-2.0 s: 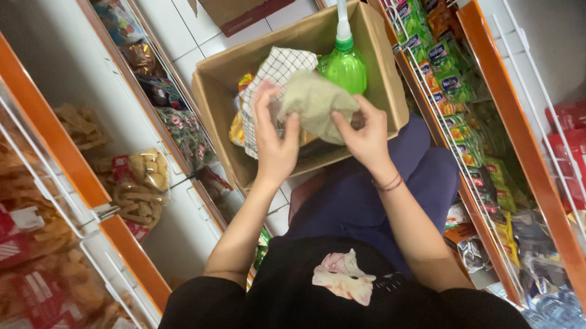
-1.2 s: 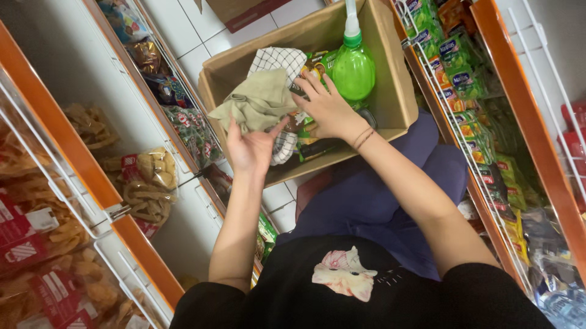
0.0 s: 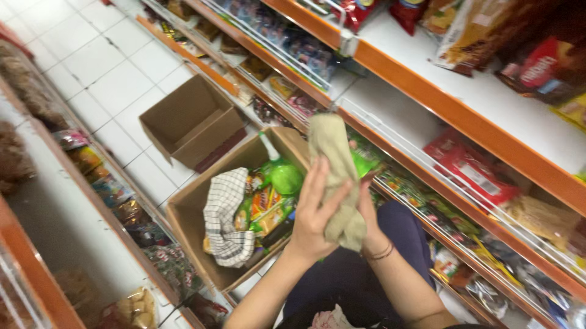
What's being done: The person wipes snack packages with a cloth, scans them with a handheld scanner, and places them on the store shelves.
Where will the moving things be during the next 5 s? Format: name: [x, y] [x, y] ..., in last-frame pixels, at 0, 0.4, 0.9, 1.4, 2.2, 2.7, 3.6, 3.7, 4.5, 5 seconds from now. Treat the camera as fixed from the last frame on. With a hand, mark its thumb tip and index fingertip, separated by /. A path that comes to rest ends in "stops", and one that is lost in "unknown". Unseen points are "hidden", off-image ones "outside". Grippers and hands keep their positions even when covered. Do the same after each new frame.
olive green cloth: [335, 178] [375, 186] [341, 230] [354, 234] [383, 216] [277, 170] hidden hidden hidden [245, 193]
white checkered cloth: [228, 217] [228, 217] [228, 217] [228, 217] [228, 217] [228, 217] [238, 199] [259, 202] [245, 173] [255, 221]
green and brown Sari Gandum pack: [361, 164] [371, 217] [463, 187] [407, 183] [390, 154] [329, 220] [283, 195] [288, 190] [283, 213] [314, 155]
left hand: [356, 219]/[346, 185] [399, 222]/[388, 179] [353, 248]/[348, 217] [386, 262]/[377, 241] [400, 269]/[412, 235] [283, 175]/[275, 158] [237, 221]/[229, 200] [273, 234]/[257, 205] [272, 189]/[255, 169] [260, 234]/[252, 215]
right hand: [369, 177]/[338, 159] [384, 210]/[368, 182] [537, 190]/[488, 151] [439, 165]/[432, 137] [414, 169]/[372, 160] [343, 207]/[328, 192] [293, 183]/[283, 172] [294, 184]/[281, 175] [289, 197]/[276, 184] [344, 155]/[304, 140]

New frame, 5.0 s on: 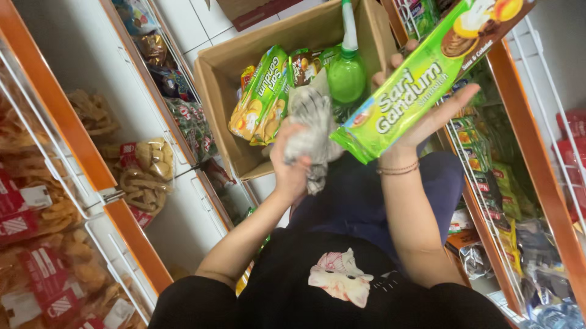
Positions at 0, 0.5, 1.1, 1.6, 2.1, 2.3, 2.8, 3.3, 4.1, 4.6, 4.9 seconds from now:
white checkered cloth: [309, 133] [339, 136] [347, 92] [319, 54] [283, 98] stops
green and brown Sari Gandum pack: [430, 73] [387, 73] [365, 131] [353, 144] [399, 141] [400, 143] [399, 143] [407, 132] [414, 124] [448, 139] [521, 189]
black handheld barcode scanner: [351, 138] [351, 138] [351, 138] [351, 138] [351, 138] [354, 124] [357, 77] [375, 133] [356, 97] [392, 130] [436, 166]
left hand: [312, 152]/[305, 121] [360, 166]/[358, 162] [360, 134]/[368, 112] [332, 77]/[332, 58] [343, 124]/[349, 120] [338, 137]/[335, 118] [357, 93]/[357, 68] [343, 175]/[357, 146] [329, 134]/[333, 91] [380, 143]/[388, 119] [479, 213]/[518, 181]
right hand: [476, 92]/[429, 42] [397, 96]/[409, 50] [382, 130]/[363, 118] [370, 155]/[351, 140] [417, 151]/[389, 145] [419, 152]/[392, 146] [422, 146]/[387, 138] [431, 129]/[394, 130] [427, 140]/[417, 109] [435, 164]/[484, 119] [490, 213]/[569, 181]

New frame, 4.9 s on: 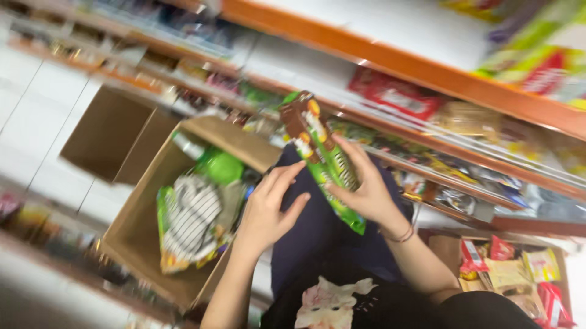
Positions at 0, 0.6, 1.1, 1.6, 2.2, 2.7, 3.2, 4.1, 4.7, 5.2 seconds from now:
green and brown Sari Gandum pack: [323, 161] outside outside outside outside outside outside outside outside hidden
left hand: [306, 198]/[301, 163] outside outside [571, 232]/outside outside outside outside outside outside [429, 208]/[429, 180]
right hand: [328, 187]/[335, 137] [550, 206]/outside outside outside outside outside outside outside outside [488, 204]/[509, 176]

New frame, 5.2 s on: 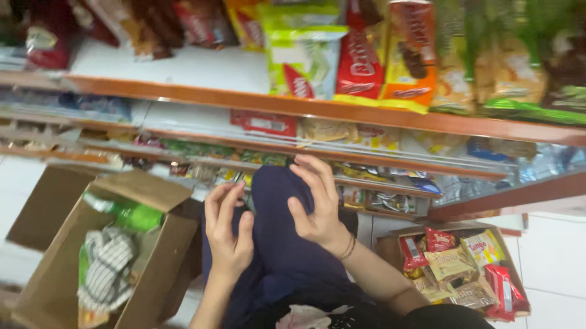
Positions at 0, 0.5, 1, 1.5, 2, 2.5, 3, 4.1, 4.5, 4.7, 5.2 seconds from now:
olive green cloth: hidden [136, 251] [136, 251] [136, 251] [136, 251] [136, 251] [139, 237] [159, 203] [143, 184] [174, 220] [146, 238]
green and brown Sari Gandum pack: hidden hidden hidden hidden [57, 261] [151, 208] [171, 212] [201, 174] [209, 210] [206, 163] [161, 186]
left hand: [249, 209]/[242, 185] [134, 273]/[121, 263] [152, 285]/[146, 281] [90, 242]/[76, 241] [46, 276]/[37, 277] [128, 253]/[130, 248] [141, 242]/[138, 241] [201, 224]/[175, 200] [188, 209]/[174, 189] [199, 253]/[191, 228] [194, 248]/[174, 242]
right hand: [291, 195]/[295, 167] [164, 225]/[149, 212] [131, 248]/[117, 242] [125, 244]/[113, 238] [126, 237]/[117, 233] [152, 210]/[152, 207] [174, 215]/[173, 210] [217, 191]/[209, 182] [205, 190]/[197, 185] [217, 168]/[214, 156] [170, 204]/[180, 162]

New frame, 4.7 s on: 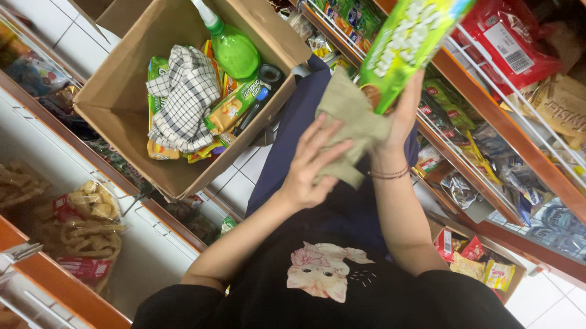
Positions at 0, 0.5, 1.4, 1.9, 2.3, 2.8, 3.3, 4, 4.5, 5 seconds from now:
olive green cloth: [350, 126] [315, 133] [331, 97] [223, 59] [213, 83] stops
white checkered cloth: [185, 99] [185, 99] [185, 99] [185, 99] [169, 89] [172, 111] [237, 91] [296, 96] [271, 138] [278, 132]
green and brown Sari Gandum pack: [398, 55] [353, 60] [349, 32] [297, 119] [293, 103] [272, 98] [294, 99] [322, 42] [334, 58] [340, 45]
left hand: [336, 173]/[345, 140] [340, 167]/[325, 148] [347, 153]/[361, 114] [237, 58]/[239, 48] [213, 99]/[193, 65] [165, 123]/[162, 87] [277, 132]/[250, 80] [325, 150]/[328, 107] [285, 158]/[267, 110] [314, 160]/[322, 146]
right hand: [418, 76]/[412, 49] [358, 99]/[399, 39] [370, 99]/[350, 79] [315, 123]/[293, 111] [310, 106]/[289, 98] [288, 102]/[270, 91] [308, 113]/[290, 94] [353, 102]/[330, 86] [373, 73]/[329, 24] [386, 70]/[339, 52]

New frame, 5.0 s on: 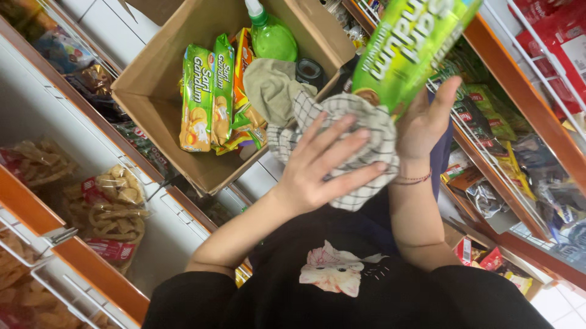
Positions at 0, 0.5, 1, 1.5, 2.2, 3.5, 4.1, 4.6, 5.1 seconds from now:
white checkered cloth: [343, 148] [328, 66] [303, 92] [241, 93] [389, 182] hidden hidden hidden hidden
green and brown Sari Gandum pack: [403, 50] [347, 118] [331, 138] [334, 119] outside outside outside outside hidden
left hand: [364, 173]/[382, 162] [351, 94]/[347, 41] [331, 119]/[327, 83] [264, 83]/[227, 48] [539, 301]/outside outside outside unknown
right hand: [454, 82]/[400, 57] [364, 115]/[349, 88] [342, 122]/[325, 104] [359, 118]/[319, 120] outside outside outside outside outside

